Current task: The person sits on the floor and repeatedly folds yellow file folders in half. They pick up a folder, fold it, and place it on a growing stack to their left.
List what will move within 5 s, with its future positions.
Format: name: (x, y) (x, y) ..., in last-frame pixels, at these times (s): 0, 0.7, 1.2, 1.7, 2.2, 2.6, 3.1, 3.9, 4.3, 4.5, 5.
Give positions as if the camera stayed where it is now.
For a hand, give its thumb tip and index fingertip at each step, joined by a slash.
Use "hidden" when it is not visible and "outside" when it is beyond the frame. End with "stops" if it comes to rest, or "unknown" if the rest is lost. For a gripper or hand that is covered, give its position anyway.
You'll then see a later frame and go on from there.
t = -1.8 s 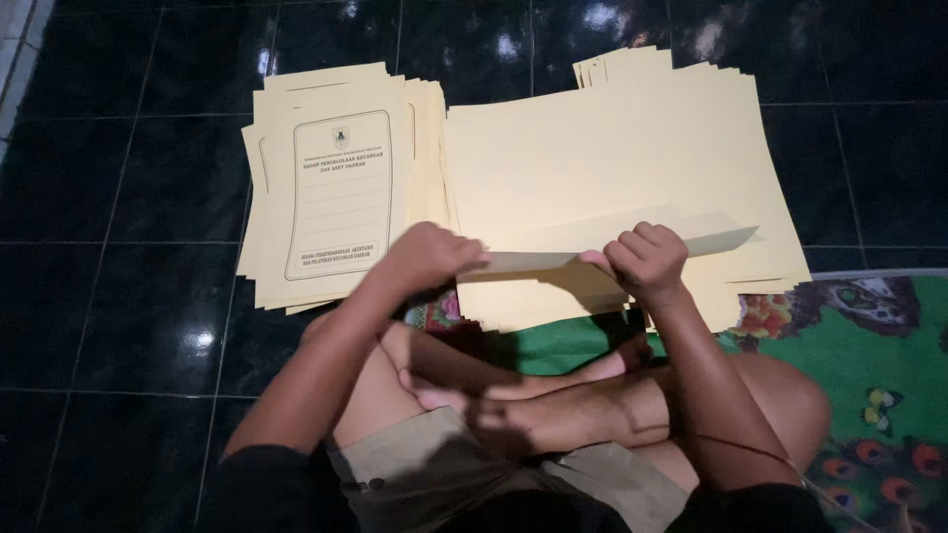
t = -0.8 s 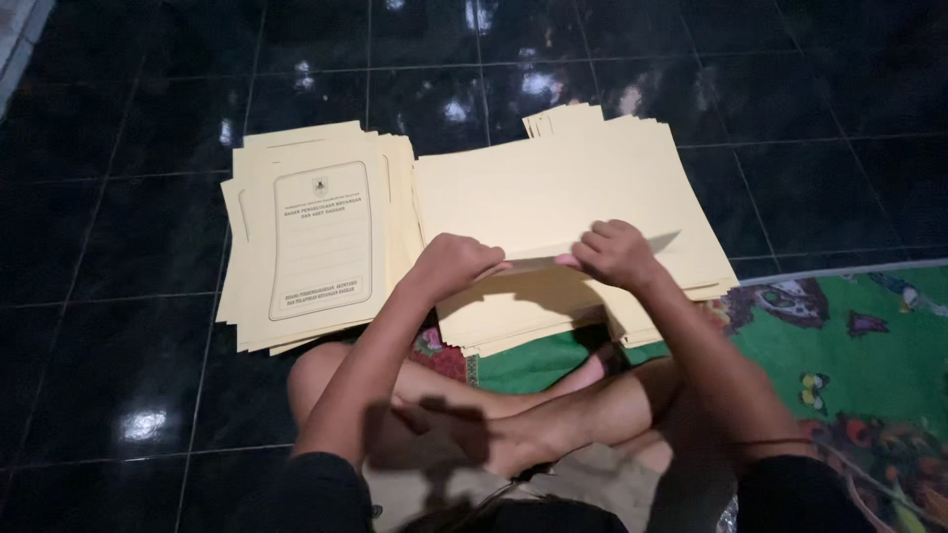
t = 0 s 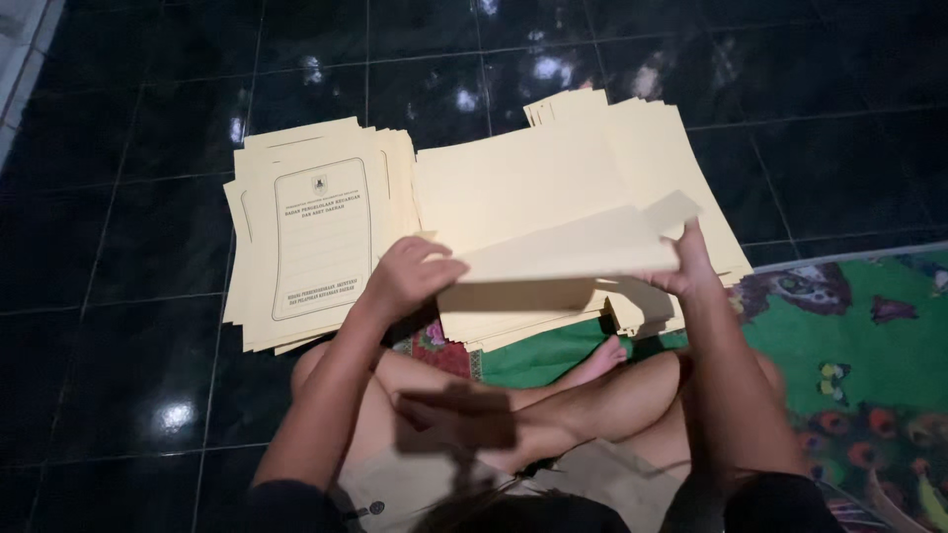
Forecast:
yellow printed file folder: (563, 249) (573, 199) (564, 193) (571, 196) (569, 195) (571, 202) (517, 217) (538, 221) (540, 233) (544, 239) (541, 248)
left hand: (458, 273)/(461, 269) (471, 266)/(480, 266) (555, 311)/(581, 275) (547, 311)/(580, 272) (546, 308)/(578, 269) (506, 319)/(539, 290) (516, 330)/(535, 296) (548, 309)/(562, 258) (531, 322)/(554, 294) (524, 328)/(541, 301) (532, 341)/(549, 319)
right hand: (688, 201)/(641, 224) (653, 222)/(668, 217) (631, 231)/(616, 248) (617, 230)/(597, 264) (569, 251)/(577, 291) (640, 229)/(657, 217) (607, 272)/(615, 253) (544, 271)/(555, 292) (584, 242)/(583, 275) (593, 235)/(589, 260) (595, 239)/(593, 266)

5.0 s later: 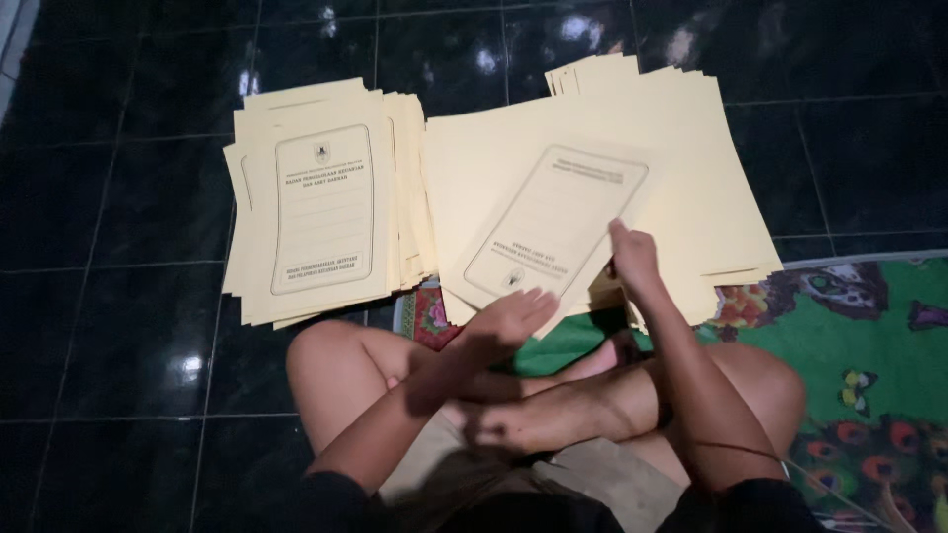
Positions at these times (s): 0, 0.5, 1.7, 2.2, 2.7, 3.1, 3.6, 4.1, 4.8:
yellow printed file folder: (555, 230) (593, 207) (595, 190) (628, 194) (569, 222) (622, 231) (538, 258) (423, 228) (293, 218)
left hand: (539, 327)/(559, 305) (493, 282)/(497, 232) (593, 272)/(590, 204) (460, 235)/(451, 203) (527, 277)/(555, 248) (565, 290)/(595, 278) (457, 239)/(462, 212) (430, 243)/(408, 213) (324, 257)/(307, 244)
right hand: (614, 222)/(609, 251) (672, 210)/(662, 230) (662, 217)/(639, 258) (707, 202)/(682, 235) (660, 200)/(631, 247) (774, 182)/(719, 195) (592, 255)/(600, 229) (563, 278)/(563, 255) (402, 270)/(395, 250)

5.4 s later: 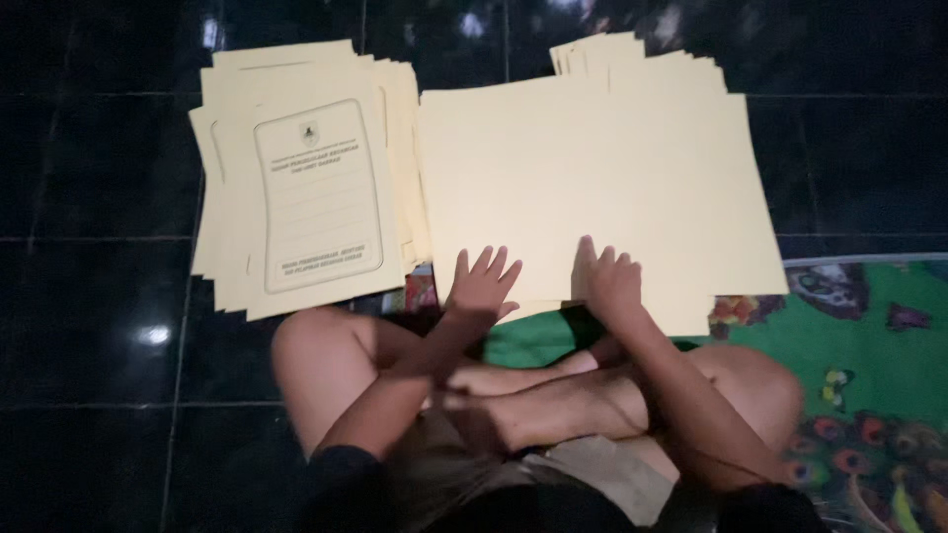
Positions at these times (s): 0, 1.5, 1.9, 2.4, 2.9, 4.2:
yellow printed file folder: (595, 192) (458, 175) (459, 177) (450, 175) (436, 179) (445, 176)
left hand: (517, 308)/(521, 264) (452, 242)/(467, 241) (513, 261)/(527, 271) (513, 260)/(528, 274) (502, 264)/(520, 277) (497, 260)/(508, 276)
right hand: (595, 281)/(589, 238) (539, 281)/(542, 287) (546, 253)/(542, 273) (549, 240)/(542, 269) (604, 215)/(597, 236) (593, 236)/(596, 224)

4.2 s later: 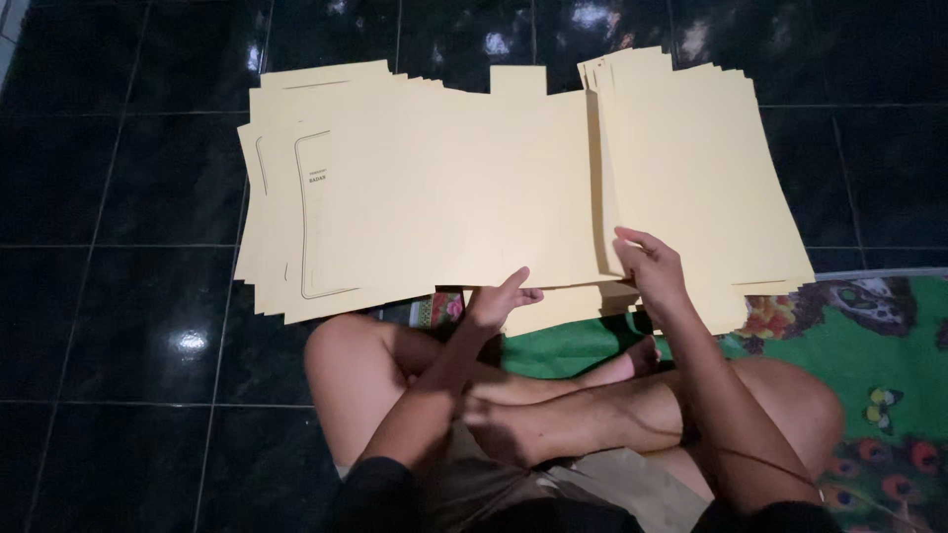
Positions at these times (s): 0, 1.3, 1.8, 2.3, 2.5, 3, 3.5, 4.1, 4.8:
yellow printed file folder: (474, 185) (478, 187) (497, 185) (496, 189) (512, 186) (515, 183) (516, 177) (531, 170) (512, 176)
left hand: (523, 269)/(533, 285) (569, 314)/(562, 340) (580, 290)/(555, 330) (571, 309)/(554, 339) (550, 327)/(542, 342) (540, 325)/(533, 333) (559, 287)/(548, 301) (514, 271)/(518, 268) (534, 273)/(527, 273)
right hand: (619, 245)/(622, 233) (583, 258)/(596, 273) (600, 246)/(613, 264) (612, 241)/(620, 259) (660, 223)/(665, 240) (665, 217)/(666, 239) (593, 245)/(596, 288) (613, 239)/(624, 263) (588, 265)/(623, 276)

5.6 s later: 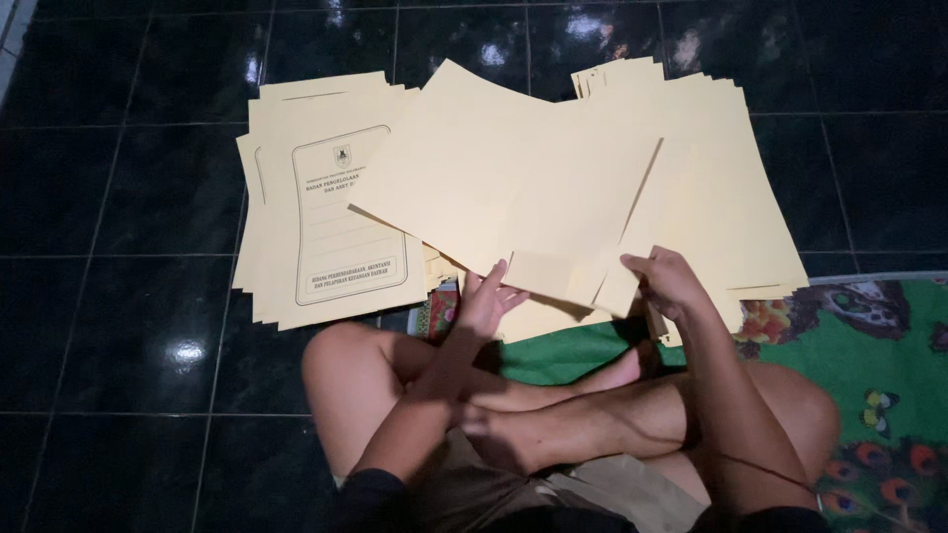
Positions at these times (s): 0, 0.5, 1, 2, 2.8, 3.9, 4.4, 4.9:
yellow printed file folder: (511, 188) (571, 167) (558, 169) (529, 185) (529, 203) (598, 203) (585, 188) (537, 200)
left hand: (503, 262)/(494, 262) (525, 284)/(514, 277) (461, 255)/(491, 253) (484, 272)/(488, 276) (580, 307)/(539, 304) (563, 304)/(542, 325) (517, 289)/(495, 266) (455, 251)/(486, 244)
right hand: (625, 255)/(641, 269) (555, 284)/(559, 291) (624, 245)/(659, 269) (617, 250)/(624, 260) (620, 242)/(620, 256) (650, 232)/(682, 248) (622, 266)/(620, 236) (615, 285)/(612, 252)

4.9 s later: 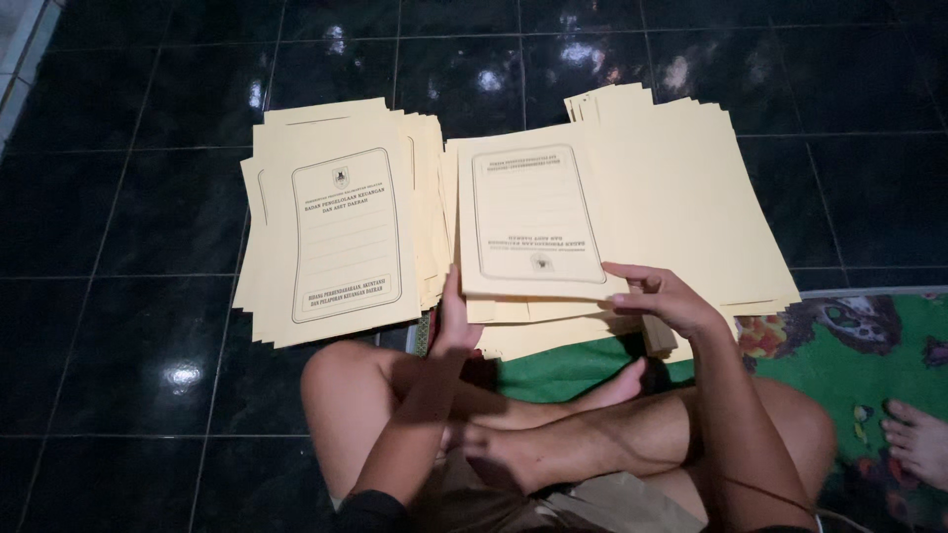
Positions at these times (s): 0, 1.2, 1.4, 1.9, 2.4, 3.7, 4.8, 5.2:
yellow printed file folder: (533, 219) (547, 226) (547, 229) (540, 231) (560, 244) (555, 248) (540, 234) (561, 261)
left hand: (454, 270)/(484, 263) (533, 299)/(537, 301) (531, 298)/(527, 294) (562, 315)/(550, 308) (557, 334)/(550, 332) (548, 327)/(575, 346) (500, 286)/(475, 248) (494, 297)/(492, 254)
right hand: (612, 302)/(607, 270) (569, 291)/(577, 294) (568, 285)/(578, 293) (546, 303)/(564, 333) (626, 244)/(613, 285) (695, 244)/(674, 260) (626, 291)/(612, 265) (620, 262)/(617, 262)

